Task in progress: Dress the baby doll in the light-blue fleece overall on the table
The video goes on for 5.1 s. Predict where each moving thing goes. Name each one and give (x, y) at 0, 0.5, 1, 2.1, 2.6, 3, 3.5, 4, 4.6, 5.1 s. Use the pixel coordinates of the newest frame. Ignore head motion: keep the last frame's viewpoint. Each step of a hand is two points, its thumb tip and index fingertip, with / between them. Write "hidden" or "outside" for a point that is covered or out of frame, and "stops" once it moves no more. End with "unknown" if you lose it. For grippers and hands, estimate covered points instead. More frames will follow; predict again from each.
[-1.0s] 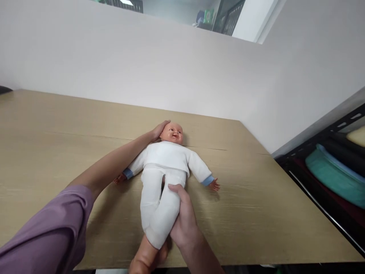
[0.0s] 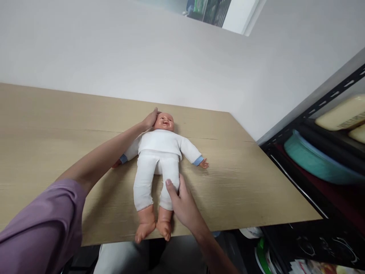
light-blue fleece overall: hidden hidden hidden outside (150, 262) outside outside outside outside outside
left hand: (159, 108)/(166, 117) outside/(207, 256) outside outside (131, 216)/(132, 217) (155, 260)/(155, 207) outside outside/(147, 272) outside/(152, 254) outside/(155, 252)
right hand: (169, 182)/(171, 173) (185, 254)/(182, 243) unknown

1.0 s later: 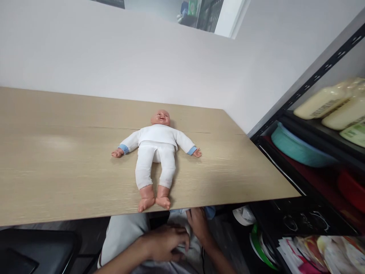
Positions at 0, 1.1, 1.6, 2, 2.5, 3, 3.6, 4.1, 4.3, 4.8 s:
light-blue fleece overall: hidden (165, 239) (150, 216) (157, 222) (155, 246) (150, 272) (148, 255) (155, 230) (153, 223) (148, 212)
left hand: (184, 268)/(188, 259) (153, 240)/(159, 241) (134, 187)/(135, 188) (154, 213)/(153, 177) (156, 233)/(160, 234) (142, 242)/(148, 219) (145, 249)/(152, 214) (143, 225)/(154, 213) (127, 258)/(154, 220) (140, 207)/(139, 209)

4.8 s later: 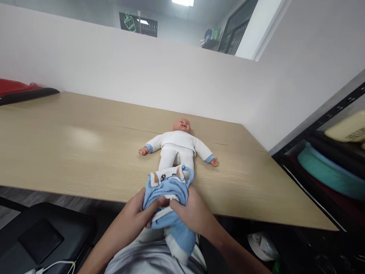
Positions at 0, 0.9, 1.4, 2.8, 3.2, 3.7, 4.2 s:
light-blue fleece overall: (170, 204) (175, 186) (177, 176) (188, 189) (185, 180) (191, 177) (184, 184)
left hand: (166, 196)/(162, 200) (162, 182)/(164, 173) (165, 179)/(167, 168) (185, 181)/(186, 178) (187, 191)/(180, 182) (191, 194)/(189, 176) (177, 176)/(183, 172)
right hand: (167, 201)/(168, 189) (175, 193)/(169, 175) (180, 179)/(176, 164) (198, 194)/(188, 178) unknown

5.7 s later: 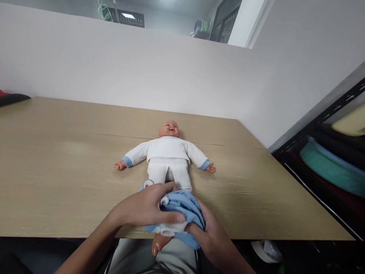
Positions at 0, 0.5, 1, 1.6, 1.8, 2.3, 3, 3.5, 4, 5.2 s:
baby doll in white clothes: (168, 158) (168, 158) (168, 158) (170, 157) (169, 155) (167, 149) stops
light-blue fleece overall: (180, 213) (184, 232) (187, 233) (182, 209) (181, 203) (185, 196) (185, 189) (186, 192) (188, 199) (175, 183)
left hand: (185, 218)/(178, 202) (178, 223)/(182, 214) (179, 237)/(195, 207) (181, 205)/(195, 178) (180, 203)/(194, 171) (189, 188)/(196, 166) (186, 189)/(191, 183) (186, 187)/(186, 186) (182, 198)/(195, 163) (189, 178)/(185, 169)
right hand: (183, 219)/(178, 200) (191, 228)/(189, 213) (195, 226)/(193, 214) (191, 205)/(193, 192) (192, 199)/(193, 188) (198, 193)/(197, 183) (198, 186)/(195, 179) (190, 192)/(191, 195) (196, 204)/(202, 188) unknown

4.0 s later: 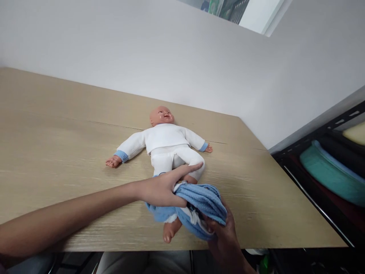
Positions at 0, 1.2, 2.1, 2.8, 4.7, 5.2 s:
light-blue fleece overall: (191, 205) (177, 188) (174, 181) (171, 172) hidden (176, 166)
left hand: (185, 206)/(200, 164) (195, 185)/(189, 171) (161, 173)/(162, 163) (154, 155)/(155, 153) unknown

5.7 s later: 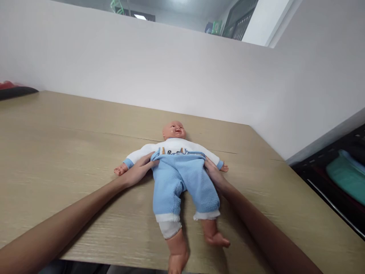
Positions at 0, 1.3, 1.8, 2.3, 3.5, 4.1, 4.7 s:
baby doll in white clothes: (178, 155) (181, 150) (182, 152) (180, 157) (177, 157) (177, 163) (176, 163)
light-blue fleece overall: (182, 179) (184, 178) (187, 180) (184, 184) (184, 185) (181, 187) (184, 190)
left hand: (161, 162)/(165, 156) (164, 167)/(167, 165) (158, 164)/(164, 165) (156, 165)/(156, 166) (158, 165)/(156, 165) (136, 140)/(137, 146) (145, 171)/(145, 169)

